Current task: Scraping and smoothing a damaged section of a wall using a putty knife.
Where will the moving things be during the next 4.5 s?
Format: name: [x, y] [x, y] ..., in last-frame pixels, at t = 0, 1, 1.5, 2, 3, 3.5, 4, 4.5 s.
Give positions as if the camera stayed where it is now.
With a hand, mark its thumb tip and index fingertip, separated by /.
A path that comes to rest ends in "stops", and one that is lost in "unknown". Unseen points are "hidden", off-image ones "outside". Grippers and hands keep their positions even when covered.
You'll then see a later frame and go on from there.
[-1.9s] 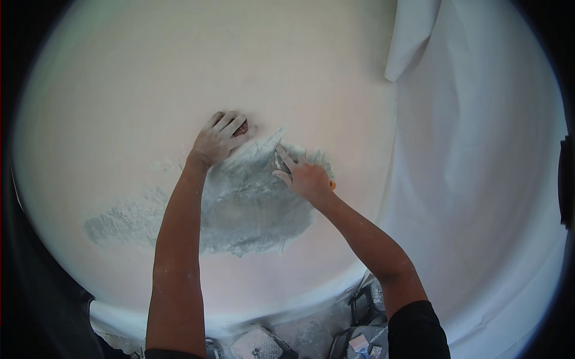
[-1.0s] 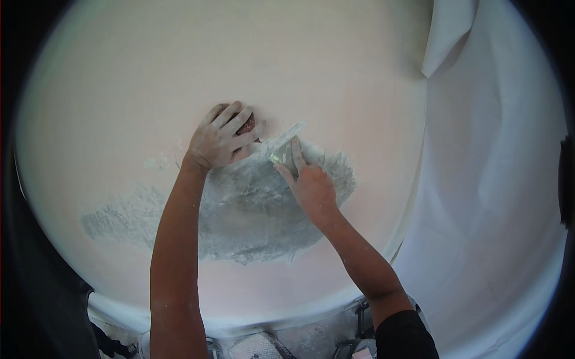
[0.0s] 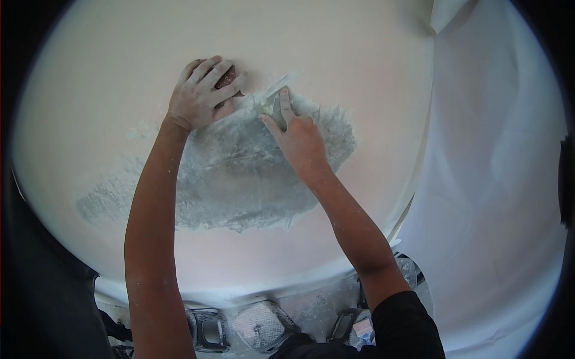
putty knife with orange handle: [283, 118] [277, 117] [278, 112] [278, 118] [271, 119] [273, 122] [273, 123] [273, 115]
right hand: [262, 121]/[288, 95] [258, 116]/[285, 92] [257, 112]/[284, 92] [258, 119]/[283, 96] [251, 116]/[279, 97] [253, 118]/[279, 97] [252, 120]/[280, 100] [252, 112]/[280, 93]

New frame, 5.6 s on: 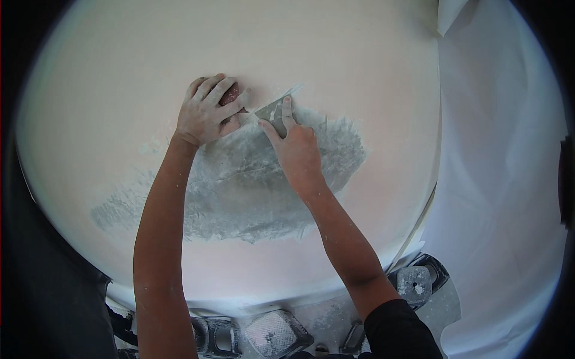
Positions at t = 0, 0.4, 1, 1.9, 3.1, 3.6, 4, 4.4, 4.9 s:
putty knife with orange handle: [283, 126] [284, 138] [280, 135] [281, 133] [324, 291] [354, 311] [312, 319] [303, 327] [306, 311]
folded reddish-brown sandpaper: [226, 92] [226, 93] [226, 93] [226, 92] [229, 92] [295, 297] [276, 324] [263, 318] [247, 309]
left hand: [234, 111]/[245, 93] [234, 110]/[246, 92] [234, 109]/[246, 93] [235, 110]/[245, 93] [241, 110]/[249, 94] [300, 303]/[297, 282] [267, 323]/[272, 304] [253, 316]/[260, 306] [239, 307]/[248, 297]
right hand: [262, 126]/[288, 105] [261, 136]/[287, 112] [259, 135]/[286, 111] [260, 135]/[286, 109] [312, 299]/[311, 272] [341, 318]/[349, 296] [304, 329]/[306, 301] [296, 336]/[299, 314] [295, 314]/[300, 306]

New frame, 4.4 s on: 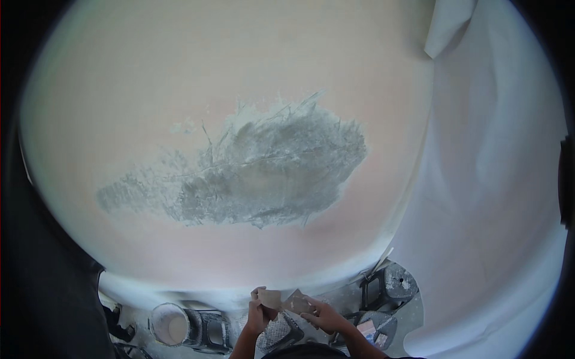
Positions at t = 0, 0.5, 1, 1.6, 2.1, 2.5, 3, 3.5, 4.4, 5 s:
putty knife with orange handle: [307, 308] [312, 290] [338, 232] [343, 173] [318, 134] [314, 136] [309, 133] [306, 129] stops
folded reddish-brown sandpaper: [270, 301] [254, 292] [255, 247] [254, 258] [231, 275] [220, 277] [207, 275] [206, 265] [196, 270] [193, 273]
left hand: [260, 299]/[266, 289] [246, 289]/[255, 280] [249, 246]/[254, 237] [250, 259]/[255, 250] [224, 274]/[231, 266] [216, 277]/[223, 267] [202, 276]/[210, 265] [202, 264]/[208, 254] [187, 266]/[196, 257] [182, 269]/[192, 262]
right hand: [302, 316]/[303, 295] [302, 293]/[306, 286] [327, 230]/[330, 229] [337, 178]/[344, 152] [305, 136]/[325, 117] [299, 140]/[320, 117] [295, 133]/[318, 117] [292, 128]/[319, 114] [290, 122]/[318, 114] [292, 118]/[319, 113]

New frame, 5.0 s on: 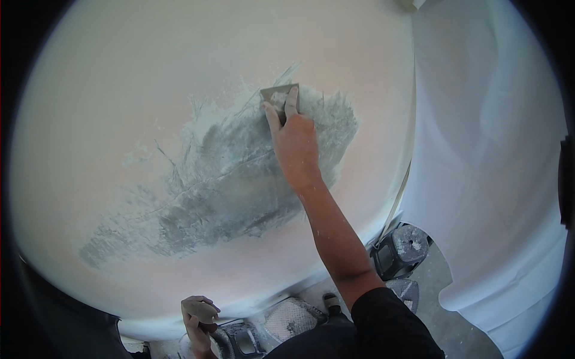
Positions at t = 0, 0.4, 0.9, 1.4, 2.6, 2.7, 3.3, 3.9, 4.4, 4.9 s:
putty knife with orange handle: [283, 112] [281, 113] [283, 105] [280, 112] [283, 104] [281, 104] [292, 121] [289, 115] [284, 114] [285, 112]
folded reddish-brown sandpaper: [204, 313] [207, 309] [213, 313] [206, 322] [202, 338] [201, 341] [193, 352] [194, 350] [190, 353] outside
left hand: [191, 314]/[199, 299] [197, 310]/[204, 295] [203, 313]/[211, 299] [195, 324]/[200, 308] [189, 341]/[193, 324] [189, 342]/[193, 326] [178, 352]/[185, 338] [179, 349]/[187, 333] [174, 351]/[182, 336] outside/[183, 356]
right hand: [266, 108]/[296, 94] [265, 110]/[296, 97] [268, 102]/[298, 91] [264, 104]/[293, 95] [266, 99]/[298, 94] [266, 98]/[297, 96] [292, 106]/[304, 106] [293, 84]/[283, 107] stops

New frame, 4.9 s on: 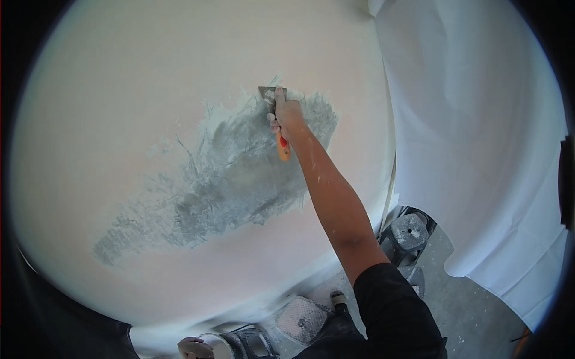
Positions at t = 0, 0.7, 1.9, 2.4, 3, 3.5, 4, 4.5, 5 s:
putty knife with orange handle: [277, 113] [281, 114] [323, 117] [289, 108] [283, 106] [283, 111] [273, 114] [285, 120] [318, 266]
folded reddish-brown sandpaper: [200, 350] [209, 347] hidden [223, 345] [215, 338] [211, 334] [217, 329] [226, 323] [267, 283]
left hand: [186, 351]/[196, 341] [195, 349]/[201, 339] outside [214, 341]/[216, 336] [204, 334]/[211, 326] [199, 331]/[209, 323] [204, 326]/[211, 317] [213, 318]/[224, 309] [278, 286]/[277, 278]
right hand: [279, 88]/[274, 108] [278, 87]/[276, 107] [318, 124]/[316, 115] [278, 110]/[289, 92] [274, 101]/[287, 87] [271, 111]/[284, 93] [263, 109]/[279, 95] [277, 121]/[288, 107] [312, 274]/[311, 252]

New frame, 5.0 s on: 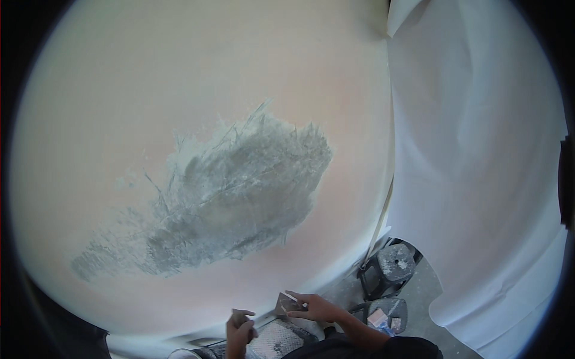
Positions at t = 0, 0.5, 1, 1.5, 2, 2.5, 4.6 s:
putty knife with orange handle: [296, 306] [315, 271] [301, 258] [304, 180] [276, 152] [277, 145] [278, 145]
folded reddish-brown sandpaper: [242, 319] [287, 270] [260, 252] [252, 221] [236, 158] [238, 142] [239, 136]
left hand: [252, 323]/[252, 314] [301, 273]/[294, 268] [278, 250]/[271, 245] [268, 215]/[260, 204] [258, 151]/[247, 142] [259, 139]/[252, 139] [260, 133]/[253, 137]
right hand: [289, 314]/[289, 289] [311, 282]/[309, 258] [312, 269]/[306, 274] [311, 194]/[312, 186] [285, 171]/[281, 149] [284, 167]/[282, 143] [281, 159]/[282, 137]

